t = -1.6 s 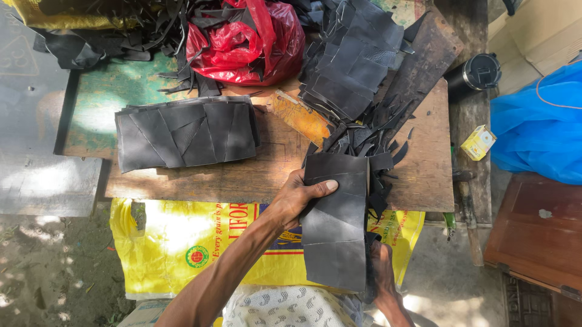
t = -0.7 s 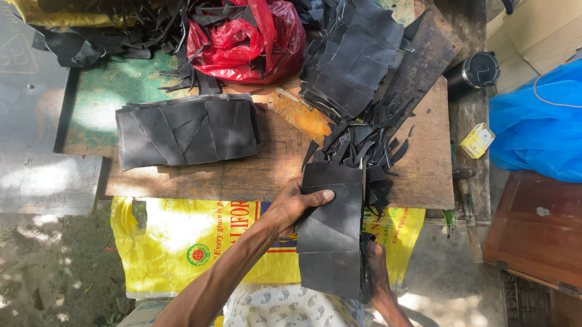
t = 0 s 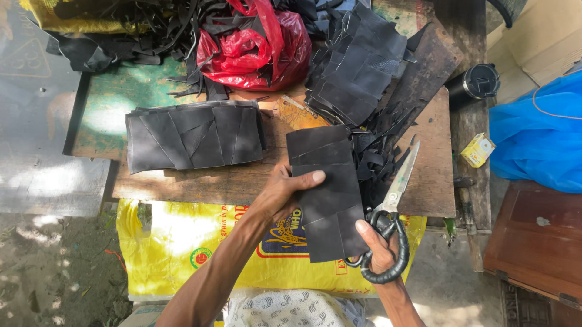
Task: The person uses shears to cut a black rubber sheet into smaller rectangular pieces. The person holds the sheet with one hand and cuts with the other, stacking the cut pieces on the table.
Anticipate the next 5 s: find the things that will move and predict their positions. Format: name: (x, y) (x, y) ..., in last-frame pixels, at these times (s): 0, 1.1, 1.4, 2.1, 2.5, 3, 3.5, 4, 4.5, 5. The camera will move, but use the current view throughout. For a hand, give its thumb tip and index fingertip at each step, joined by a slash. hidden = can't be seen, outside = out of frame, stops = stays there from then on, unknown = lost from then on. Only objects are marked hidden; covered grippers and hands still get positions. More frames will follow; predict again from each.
large black-handled shears: (388, 216) (371, 214) (373, 220) (383, 223) (385, 215) (377, 209) (374, 211) (374, 212) (378, 216) (378, 220)
black rectangular rubber sheet: (327, 193) (202, 136) stops
black rubber sheet with textured patch: (357, 65) (357, 65) (357, 65) (395, 72) (355, 104) (345, 122) (345, 129) (343, 132) (338, 145) (345, 155)
left hand: (319, 178)/(326, 166) (268, 201)/(278, 200) (339, 129)/(340, 114) (376, 78)/(372, 74) (373, 128)/(370, 118) (380, 143)/(372, 146) (380, 150)/(371, 139) (377, 151)/(369, 140) (379, 166)/(370, 155) (379, 177)/(372, 163)
right hand: (364, 227)/(364, 224) (350, 226)/(351, 230) (350, 231)/(352, 241) (358, 231)/(360, 243) (360, 228)/(357, 232) (351, 222)/(352, 221) (354, 219)/(354, 224) (359, 226)/(355, 232) (359, 224)/(356, 235) (364, 231)/(361, 242)

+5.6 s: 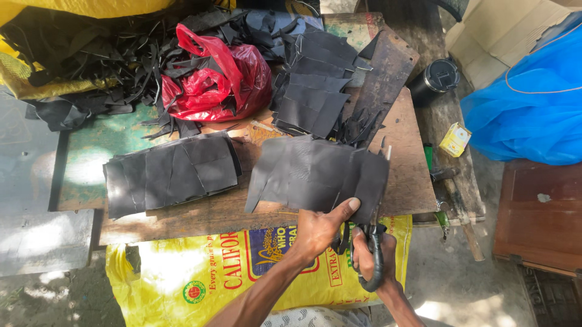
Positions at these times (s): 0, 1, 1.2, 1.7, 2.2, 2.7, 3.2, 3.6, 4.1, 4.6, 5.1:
large black-handled shears: (372, 229) (353, 237) (350, 238) (352, 235) (354, 238) (354, 242) (354, 238) (353, 238) (354, 243) (354, 247) (353, 242)
black rubber sheet with textured patch: (318, 176) (308, 139) (312, 143) (319, 152) (325, 156) (311, 154) (316, 163) (314, 171) (319, 175) stops
left hand: (356, 200)/(350, 185) (316, 178)/(312, 165) (320, 182)/(318, 167) (327, 193)/(327, 178) (329, 200)/(326, 182) (312, 182)/(313, 157) (317, 191)/(316, 163) (315, 191)/(316, 168) (319, 197)/(322, 176) (322, 202)/(326, 183) (321, 197)/(325, 182)
right hand: (357, 231)/(354, 245) (331, 250)/(335, 260) (331, 247)/(331, 251) (336, 246)/(341, 262) (340, 251)/(342, 267) (339, 257)/(344, 269) (337, 246)/(336, 249) (338, 251)/(341, 257) (329, 243)/(339, 259) (339, 249)/(343, 263) (331, 252)/(334, 266)

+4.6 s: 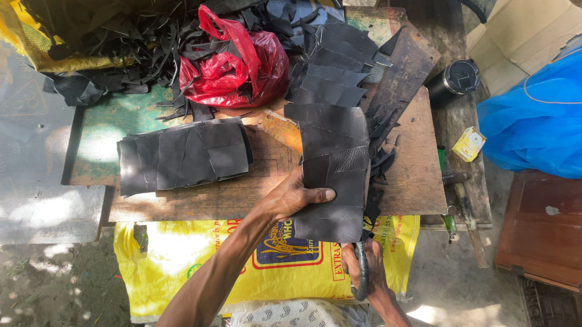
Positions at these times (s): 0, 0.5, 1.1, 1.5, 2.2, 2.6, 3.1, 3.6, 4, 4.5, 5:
large black-handled shears: (360, 243) (360, 238) (365, 257) (365, 258) (367, 261) (370, 260) (371, 260) (368, 256) (373, 243) (368, 245) (386, 212)
black rubber sheet with textured patch: (332, 173) (332, 171) (336, 184) (335, 183) (331, 189) (335, 200) (338, 203) (334, 204) (339, 215) (335, 212) (331, 197)
left hand: (333, 196)/(338, 176) (333, 190)/(337, 176) (334, 198)/(337, 179) (333, 199)/(336, 180) (331, 186)/(328, 180) (336, 200)/(338, 176) (339, 206)/(340, 183) (334, 207)/(337, 183) (338, 219)/(345, 196) (333, 217)/(339, 202) (330, 216)/(332, 191)
right hand: (345, 244)/(348, 258) (337, 246)/(339, 260) (347, 244)/(346, 253) (347, 242)/(348, 255) (347, 251)/(350, 261) (363, 232)/(351, 240) (355, 243)/(350, 245) (343, 249)/(345, 246) (359, 235)/(348, 234) (351, 237)/(345, 242) (365, 221)/(355, 223)

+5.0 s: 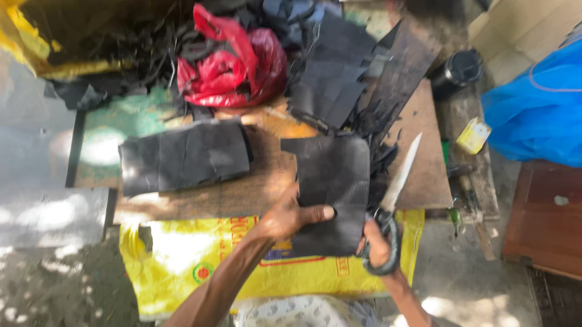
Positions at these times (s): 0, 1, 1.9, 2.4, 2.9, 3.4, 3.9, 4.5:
large black-handled shears: (387, 209) (367, 153) (337, 148) (336, 156) (336, 163) (349, 163) (413, 180) (409, 160)
black rubber sheet with textured patch: (331, 195) (338, 184) (319, 207) (319, 213) (319, 215) (319, 205) (338, 176) (328, 146)
left hand: (329, 215)/(331, 190) (298, 213)/(303, 186) (317, 181)/(324, 166) (322, 183)/(324, 168) (325, 185)/(323, 167) (312, 166)/(306, 140) (319, 186)/(332, 152) (344, 220)/(350, 197)
right hand: (366, 219)/(356, 221) (355, 188)/(358, 184) (334, 179)/(335, 174) (336, 186)/(339, 183) (332, 187)/(345, 189) (341, 194)/(345, 192) (381, 202)/(380, 202) (377, 169)/(377, 175)

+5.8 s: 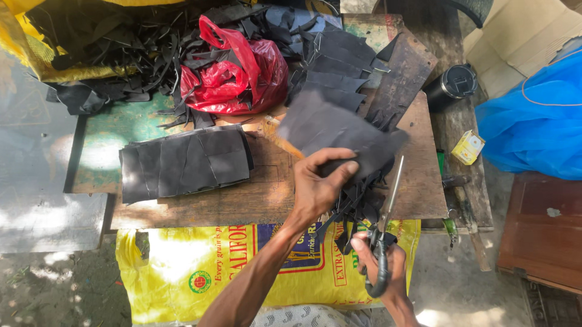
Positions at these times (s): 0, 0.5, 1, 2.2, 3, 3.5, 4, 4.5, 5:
large black-handled shears: (382, 232) (383, 246) (383, 243) (381, 215) (380, 216) (381, 219) (376, 223) stops
black rubber sheet with textured patch: (338, 136) (341, 150) (335, 141) (344, 139) (346, 142) (343, 143) (346, 148) (339, 156) (337, 159)
left hand: (355, 166)/(353, 151) (332, 178)/(324, 155) (344, 177)/(342, 152) (380, 159)/(373, 155) (376, 162)/(370, 155) (375, 163)/(370, 160) (368, 161)/(358, 148) (370, 172)/(361, 160) (368, 175)/(361, 168)
right hand: (356, 242)/(357, 238) (361, 252)/(358, 254) (361, 251)/(359, 251) (356, 223)/(363, 231) (360, 224)/(359, 223) (363, 228)/(362, 235) (361, 239)/(358, 242) (359, 223)/(358, 227) (360, 231)/(357, 238)

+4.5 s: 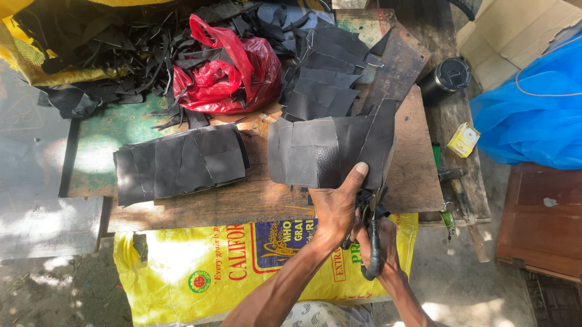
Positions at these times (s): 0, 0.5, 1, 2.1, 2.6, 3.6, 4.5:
large black-handled shears: (374, 213) (373, 217) (380, 213) (380, 253) (359, 254) (358, 228) (359, 229)
black rubber sheet with textured patch: (331, 152) (329, 155) (338, 166) (307, 93) (320, 129) (325, 139) (325, 140)
left hand: (362, 167)/(353, 155) (361, 170)/(354, 162) (367, 183)/(361, 186) (325, 154)/(325, 135) (326, 164)/(330, 147) (336, 176)/(340, 157) (336, 179)/(335, 165)
right hand: (354, 218)/(354, 222) (356, 226)/(353, 233) (361, 210)/(359, 222) (359, 264)/(356, 263) (341, 267)/(342, 268) (341, 238)/(345, 244) (345, 242)/(349, 256)

